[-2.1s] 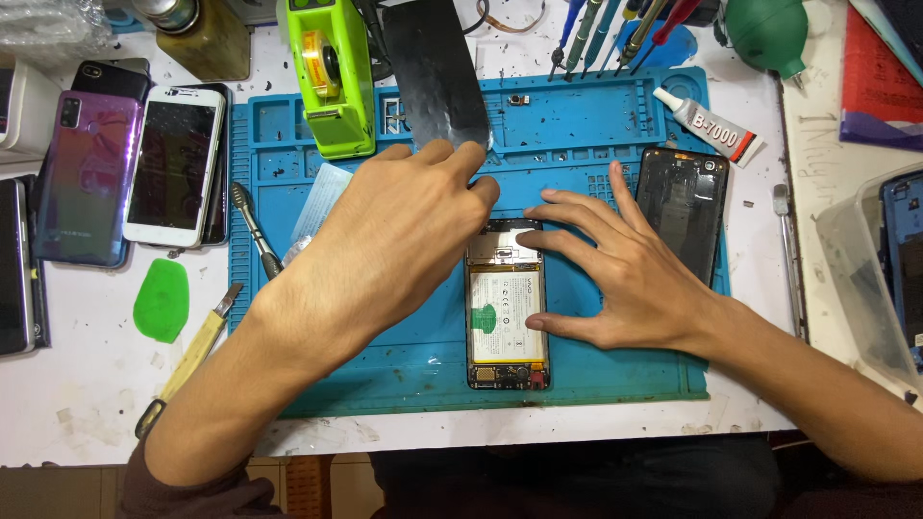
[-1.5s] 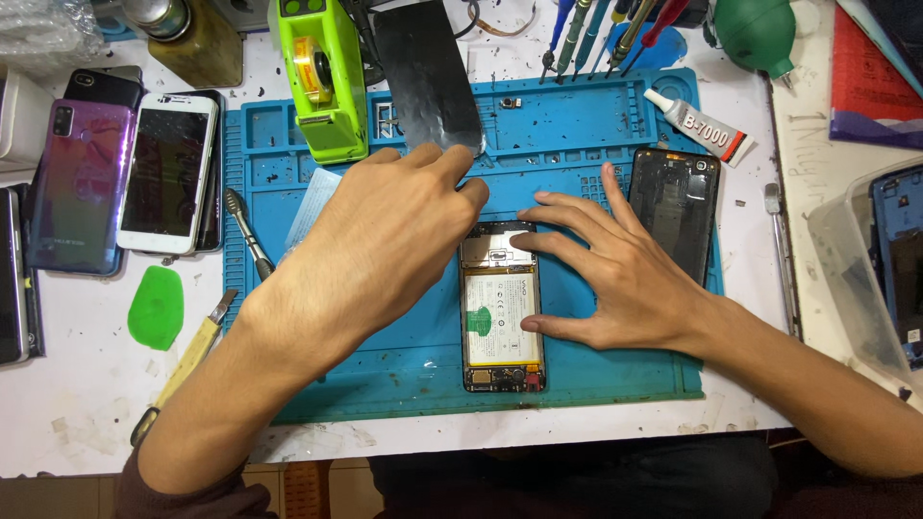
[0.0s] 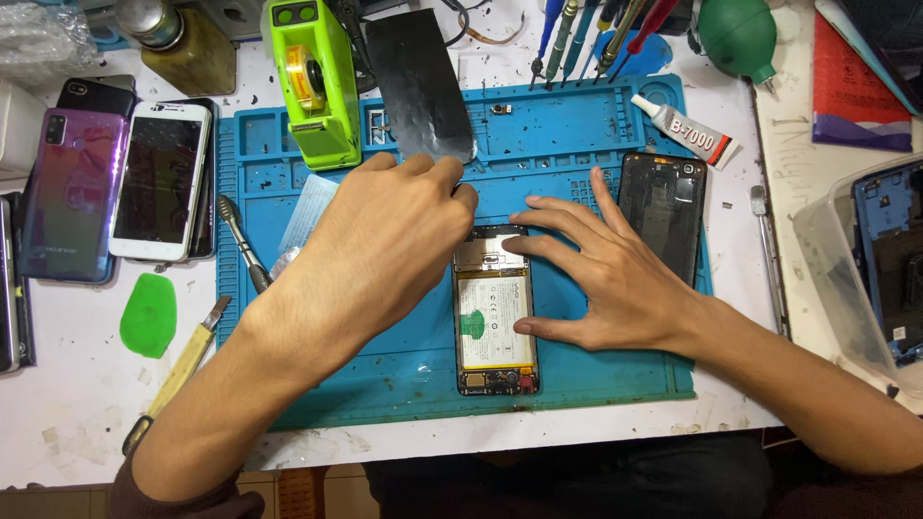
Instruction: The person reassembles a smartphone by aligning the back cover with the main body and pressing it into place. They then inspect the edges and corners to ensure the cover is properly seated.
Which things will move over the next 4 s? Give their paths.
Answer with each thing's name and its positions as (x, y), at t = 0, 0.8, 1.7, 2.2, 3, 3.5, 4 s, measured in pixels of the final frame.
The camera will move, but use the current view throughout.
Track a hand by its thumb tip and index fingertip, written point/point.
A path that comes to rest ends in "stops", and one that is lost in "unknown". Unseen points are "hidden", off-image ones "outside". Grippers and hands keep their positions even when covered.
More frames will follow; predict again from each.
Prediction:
left hand: (429, 218)/(440, 227) (429, 219)/(440, 225) (430, 214)/(436, 225) (433, 232)/(457, 221) (435, 220)/(451, 214) (427, 223)/(453, 206) (474, 233)/(437, 222)

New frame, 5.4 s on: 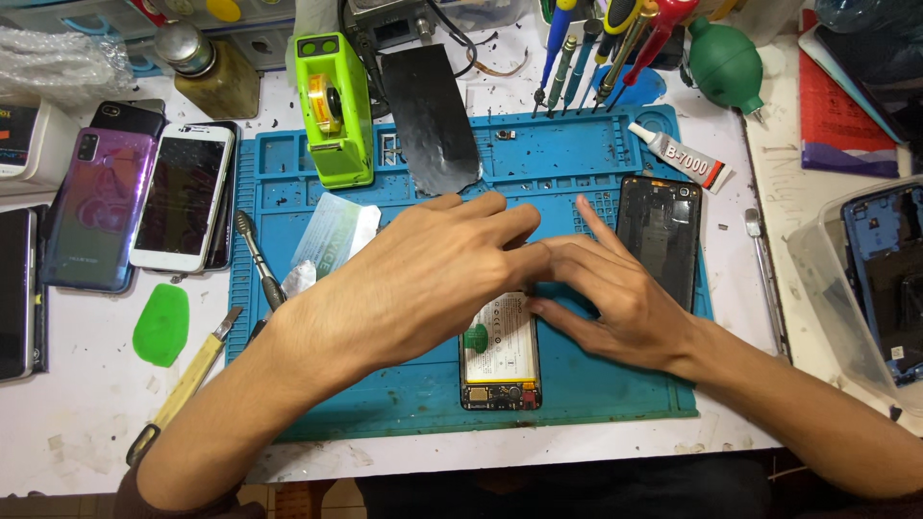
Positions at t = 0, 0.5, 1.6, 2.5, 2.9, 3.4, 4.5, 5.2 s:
left hand: (479, 266)/(540, 253) (479, 274)/(537, 261) (476, 281)/(534, 262) (465, 283)/(516, 265) (457, 258)/(496, 255) (503, 248)/(483, 250) (438, 242)/(451, 255) (432, 229)/(440, 249)
right hand: (530, 303)/(535, 284) (533, 297)/(539, 287) (540, 284)/(546, 283) (548, 272)/(548, 275) (552, 263)/(547, 266) (558, 263)/(547, 256) (532, 287)/(525, 265) (532, 292)/(527, 270)

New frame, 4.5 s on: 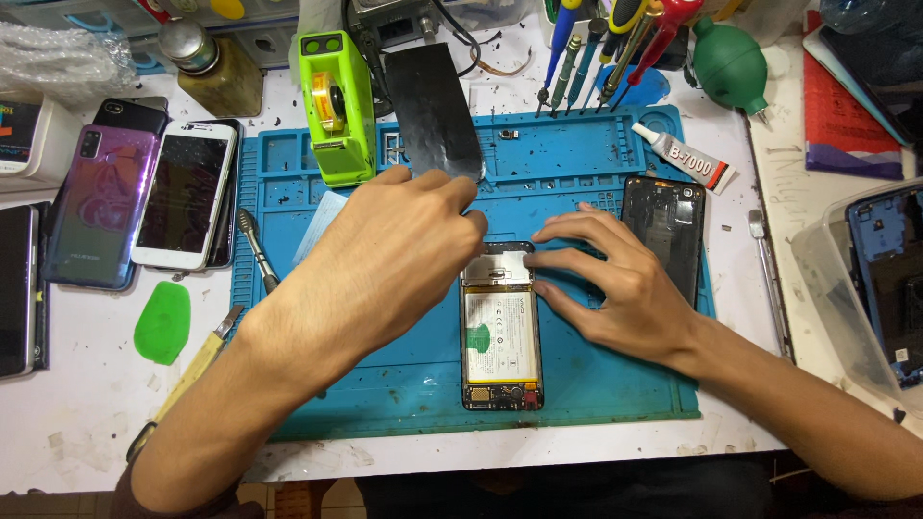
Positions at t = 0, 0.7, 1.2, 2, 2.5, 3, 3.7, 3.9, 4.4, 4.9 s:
left hand: (440, 240)/(453, 254) (435, 228)/(442, 247) (442, 230)/(463, 234) (436, 258)/(485, 225) (433, 225)/(447, 222) (480, 220)/(434, 224) (432, 238)/(450, 231) (427, 242)/(455, 228) (423, 248)/(453, 232) (465, 267)/(473, 275)
right hand: (535, 286)/(527, 264) (534, 291)/(529, 269) (533, 292)/(528, 270) (533, 292)/(529, 272) (532, 292)/(527, 269) (534, 290)/(528, 270) (533, 293)/(528, 271) (533, 291)/(529, 271) (534, 292)/(528, 272) (521, 328)/(530, 272)

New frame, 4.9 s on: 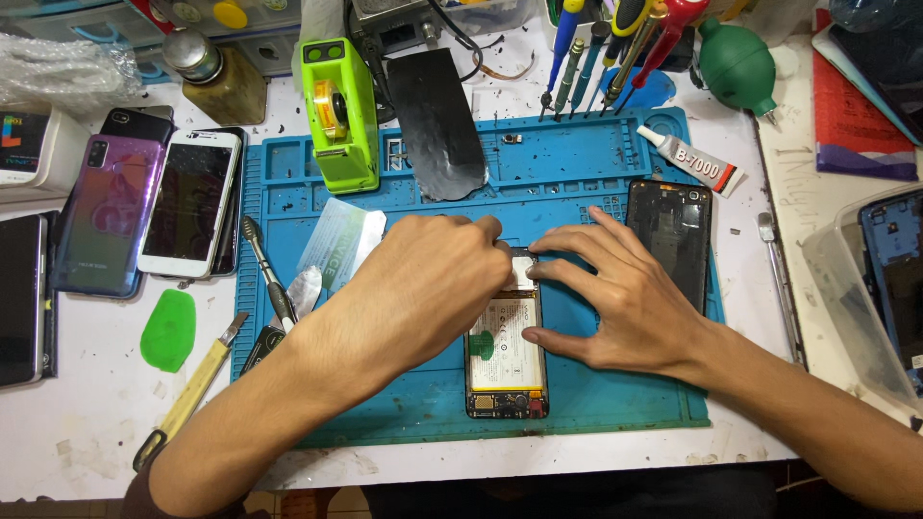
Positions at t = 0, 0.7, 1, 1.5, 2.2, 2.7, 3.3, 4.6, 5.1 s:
light blue metal precision screwdriver: hidden hidden hidden hidden hidden hidden (462, 160) (446, 302) (458, 321)
small black plastic phone speaker cover: hidden hidden (409, 238) (409, 238) (409, 238) (409, 238) (409, 238) (476, 290) (499, 331)
left hand: (468, 274)/(476, 282) (464, 269)/(478, 279) (464, 293)/(513, 258) (470, 259)/(493, 257) (474, 265)/(493, 263) (488, 278)/(499, 290) (430, 154)/(393, 171) (445, 300)/(452, 266) (449, 328)/(464, 306)
right hand: (525, 335)/(533, 278) (524, 336)/(534, 280) (526, 333)/(534, 279) (526, 335)/(534, 279) (528, 332)/(533, 279) (527, 335)/(533, 280) (529, 338)/(529, 277) (529, 336)/(519, 254) (533, 334)/(511, 311)

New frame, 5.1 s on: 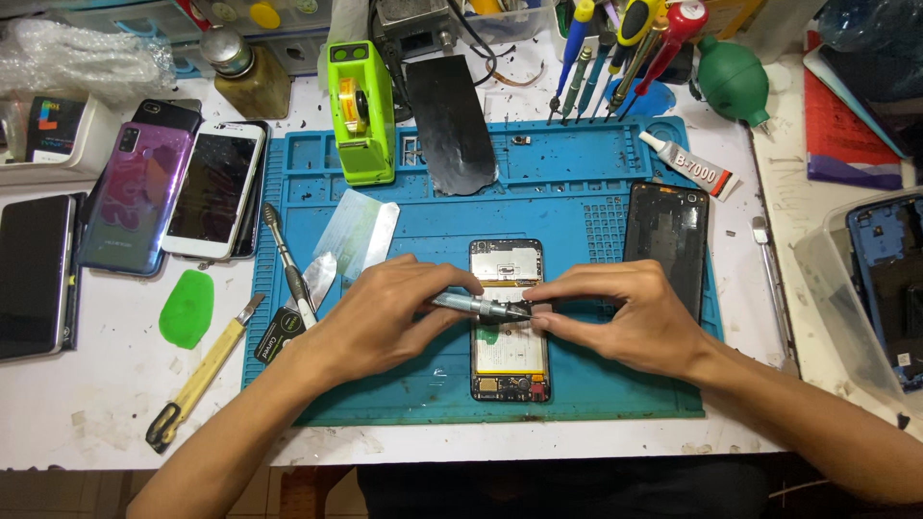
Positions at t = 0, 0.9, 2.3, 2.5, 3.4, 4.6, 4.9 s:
light blue metal precision screwdriver: (470, 304) (473, 356) (477, 365) (477, 366) (484, 382) stops
small black plastic phone speaker cover: (511, 310) (504, 380) (508, 385) (508, 386) (513, 381) stops
left hand: (462, 311)/(477, 290) (464, 368)/(470, 378) (471, 375)/(478, 361) (470, 375)/(476, 364) (475, 399)/(469, 370) stops
right hand: (541, 317)/(522, 293) (524, 398)/(539, 372) (539, 397)/(531, 380) (539, 396)/(533, 383) (537, 399)/(544, 384) (538, 396)/(533, 379) (536, 395)/(530, 376)

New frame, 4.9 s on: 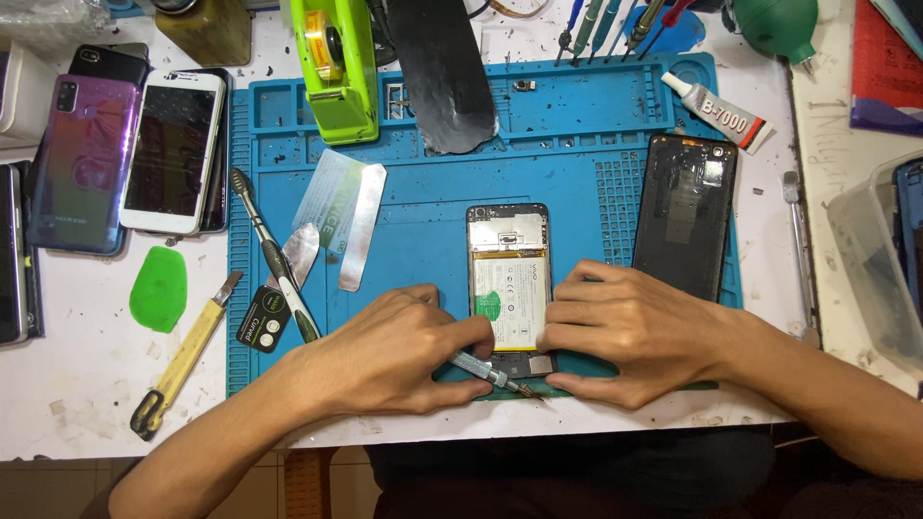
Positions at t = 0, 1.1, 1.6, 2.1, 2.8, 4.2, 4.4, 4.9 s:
light blue metal precision screwdriver: (486, 372) (498, 381) (495, 376) (494, 384) (497, 388) (482, 402) (480, 406) (476, 416)
left hand: (485, 383)/(473, 359) (506, 376)/(525, 351) (500, 381)/(482, 353) (493, 385)/(464, 361) (493, 384)/(470, 365) (486, 400)/(485, 370) (487, 405)/(492, 366) (487, 416)/(461, 385)
right hand: (542, 379)/(536, 358) (531, 346)/(521, 351) (538, 392)/(511, 351) (540, 384)/(540, 359) (543, 380)/(538, 355) (541, 384)/(564, 365) (542, 385)/(562, 367) (545, 382)/(563, 374)

